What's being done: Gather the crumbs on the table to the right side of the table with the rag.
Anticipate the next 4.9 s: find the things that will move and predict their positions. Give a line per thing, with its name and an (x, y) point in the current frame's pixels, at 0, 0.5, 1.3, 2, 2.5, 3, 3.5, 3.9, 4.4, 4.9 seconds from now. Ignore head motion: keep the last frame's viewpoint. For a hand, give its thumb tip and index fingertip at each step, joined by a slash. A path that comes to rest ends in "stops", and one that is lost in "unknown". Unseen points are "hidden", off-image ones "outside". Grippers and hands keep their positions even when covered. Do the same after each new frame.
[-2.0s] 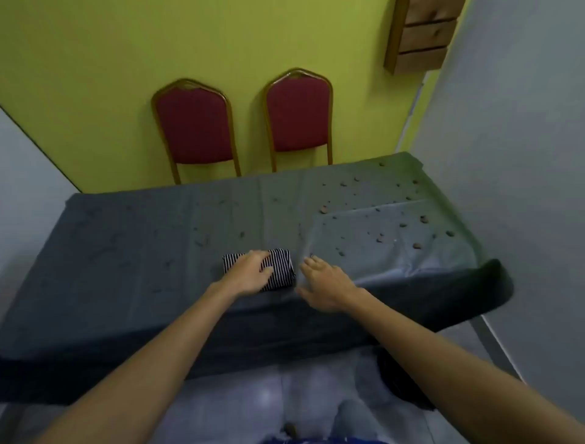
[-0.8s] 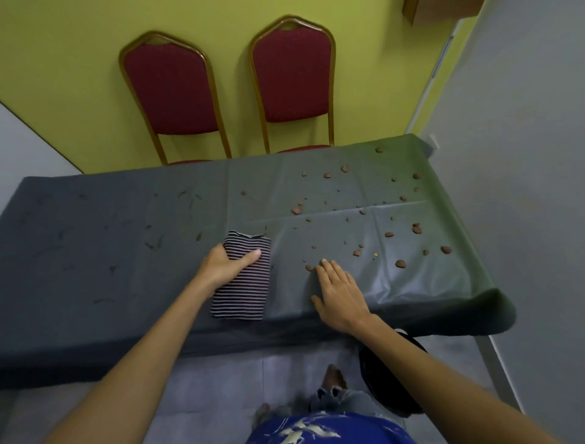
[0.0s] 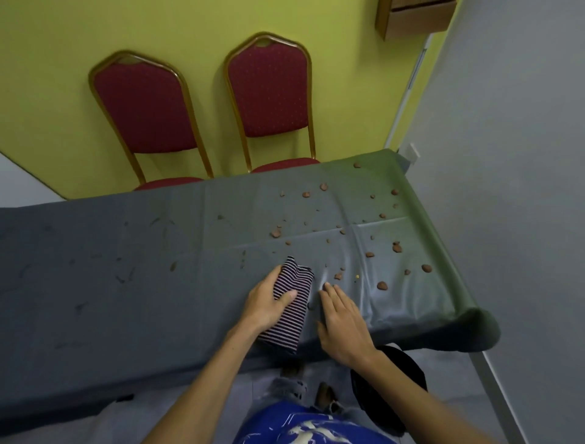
striped rag: (290, 305) (281, 286) (263, 231) (278, 229) (257, 192) (307, 214) (316, 168) (334, 190) (350, 196) (367, 164)
brown crumbs: (349, 238) (349, 238) (349, 238) (349, 238) (349, 238) (355, 242) (356, 240) (358, 242) stops
left hand: (294, 289)/(280, 264) (289, 275)/(263, 254) (267, 226)/(258, 201) (283, 225)/(269, 210) (265, 188)/(257, 186) (312, 210)/(309, 203) (307, 178)/(308, 166) (333, 188)/(338, 175) (353, 192)/(356, 183) (356, 169)/(364, 159)
right hand: (320, 318)/(323, 285) (321, 309)/(333, 288) (321, 308)/(333, 285) (325, 307)/(346, 286) (328, 301)/(350, 282) (329, 300)/(350, 281) (330, 301)/(350, 283) (330, 303)/(351, 281) (337, 301)/(351, 281) (339, 301)/(352, 279)

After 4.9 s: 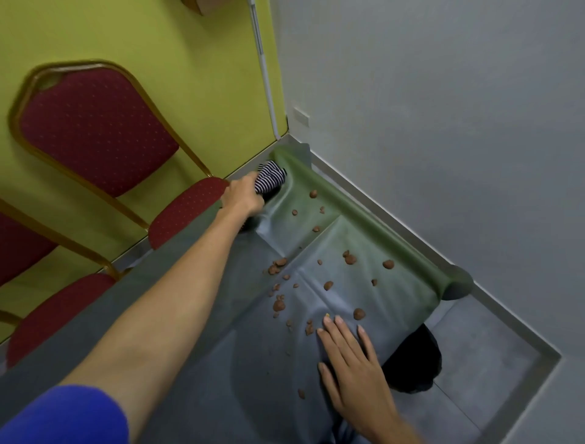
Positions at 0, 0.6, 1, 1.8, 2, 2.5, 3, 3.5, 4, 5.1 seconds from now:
striped rag: (265, 184) (284, 195) (294, 196) (315, 206) (329, 229) (380, 239) (365, 260) (359, 316) (354, 310) (262, 248)
brown crumbs: (310, 271) (311, 272) (314, 273) (319, 283) (321, 284) (325, 295) (320, 305) (304, 328) (304, 332) (322, 322)
left hand: (257, 196)/(259, 178) (276, 208)/(283, 186) (283, 200)/(293, 186) (300, 212)/(317, 196) (311, 237)/(332, 221) (363, 246)/(388, 228) (344, 259)/(373, 248) (339, 306)/(373, 302) (332, 307)/(369, 291) (249, 264)/(256, 241)
right hand: (324, 364)/(324, 329) (325, 364)/(325, 329) (330, 354)/(329, 326) (369, 352)/(375, 319) (368, 352)/(376, 319) (365, 367)/(373, 331) (350, 373)/(371, 337) (327, 385)/(349, 344) (329, 388)/(350, 347) (316, 411)/(325, 363)

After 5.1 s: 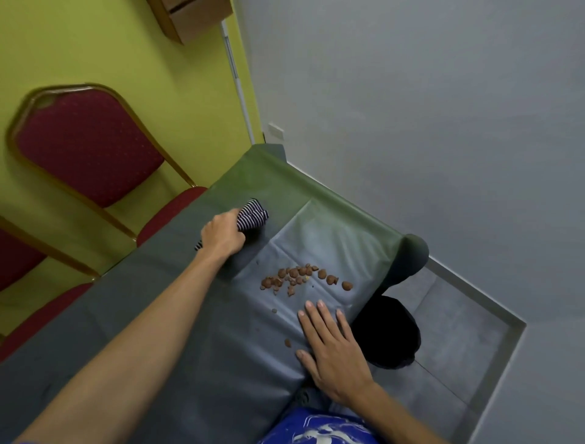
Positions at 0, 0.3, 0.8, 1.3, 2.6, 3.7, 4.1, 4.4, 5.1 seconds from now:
striped rag: (245, 220) (282, 251) (225, 247) (224, 251) (223, 248) (217, 247) (218, 243) (261, 272) (267, 276)
brown crumbs: (300, 278) (305, 278) (299, 278) (299, 278) (299, 278) (299, 278) (299, 278) (306, 276) (317, 284)
left hand: (234, 233)/(239, 215) (266, 263)/(277, 239) (231, 240)/(228, 242) (229, 236)/(202, 221) (243, 262)/(203, 225) (229, 261)/(208, 229) (223, 254)/(212, 226) (256, 286)/(258, 252) (269, 292)/(259, 258)

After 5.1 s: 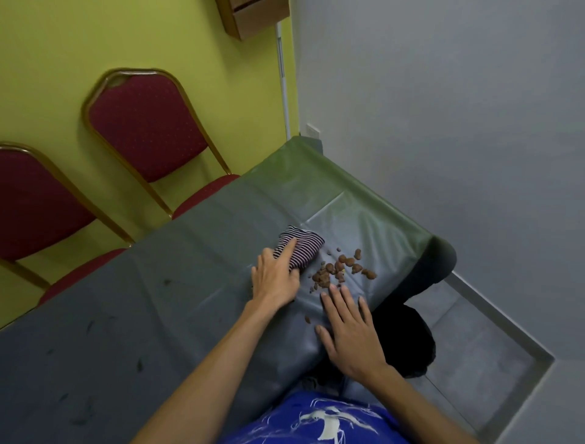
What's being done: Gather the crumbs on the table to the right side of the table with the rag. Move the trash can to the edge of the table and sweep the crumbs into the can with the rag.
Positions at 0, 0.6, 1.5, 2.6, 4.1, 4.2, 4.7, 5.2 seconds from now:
striped rag: (295, 253) (289, 272) (270, 298) (255, 299) (258, 314) stops
left hand: (295, 267)/(290, 235) (305, 283)/(279, 258) (290, 304)/(259, 292) (276, 308)/(244, 292) (364, 359)/(370, 320) (377, 363)/(386, 330) (415, 368)/(424, 351) (380, 344)/(383, 331)
right hand: (319, 328)/(326, 296) (326, 340)/(330, 300) (363, 366)/(340, 318) (364, 371)/(344, 320) (378, 364)/(384, 327) (392, 363)/(398, 335) (458, 380)/(466, 363) (431, 366)/(438, 354)

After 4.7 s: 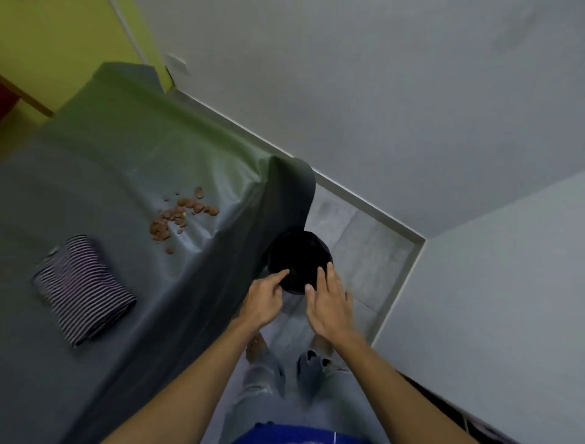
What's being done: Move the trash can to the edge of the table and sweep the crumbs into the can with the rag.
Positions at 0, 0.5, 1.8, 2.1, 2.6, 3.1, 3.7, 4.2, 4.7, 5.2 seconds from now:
striped rag: (83, 289) (83, 289) (83, 289) (83, 289) (83, 289) (83, 289) (83, 289) (83, 289) (88, 281) (122, 206)
trash can with black liner: (299, 260) (299, 260) (323, 276) (301, 291) (264, 281) (270, 283) (264, 278) stops
left hand: (275, 286)/(285, 268) (273, 272)/(276, 260) (272, 295)/(274, 270) (243, 324)/(238, 289) (207, 330)/(210, 294) (214, 323)/(209, 291) (216, 320)/(211, 285) (159, 268)/(154, 250) (105, 269)/(64, 251) (115, 198)/(108, 168)
right hand: (310, 284)/(322, 267) (319, 277)/(325, 265) (354, 296)/(366, 261) (350, 312)/(348, 263) (316, 285)/(308, 236) (313, 300)/(320, 252) (314, 275)/(310, 228) (311, 277)/(305, 228) (309, 280)/(304, 231) (316, 283)/(311, 233)

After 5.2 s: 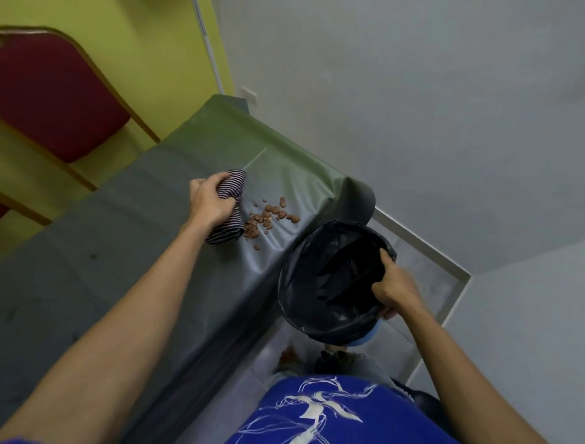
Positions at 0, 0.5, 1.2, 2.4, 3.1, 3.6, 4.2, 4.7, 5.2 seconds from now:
striped rag: (229, 206) (240, 199) (265, 214) (283, 236) (249, 230) (255, 231) (300, 271) (241, 231) (243, 239)
trash can with black liner: (336, 282) (335, 279) (335, 280) (337, 281) (335, 284) (334, 287) (336, 290) (335, 299) (380, 286)
brown crumbs: (268, 219) (268, 219) (282, 229) (327, 299) stops
left hand: (229, 199)/(226, 175) (244, 203)/(241, 180) (267, 221)/(268, 196) (290, 252)/(284, 220) (258, 241)/(242, 215) (257, 235)/(246, 208) (302, 275)/(296, 245) (256, 247)/(243, 216) (333, 279)/(324, 257)
right hand: (385, 290)/(381, 245) (389, 290)/(383, 247) (387, 288)/(381, 244) (386, 289)/(380, 246) (384, 294)/(379, 251) (382, 301)/(375, 263) (380, 305)/(378, 262) (383, 326)/(386, 281) (430, 323)/(431, 276)

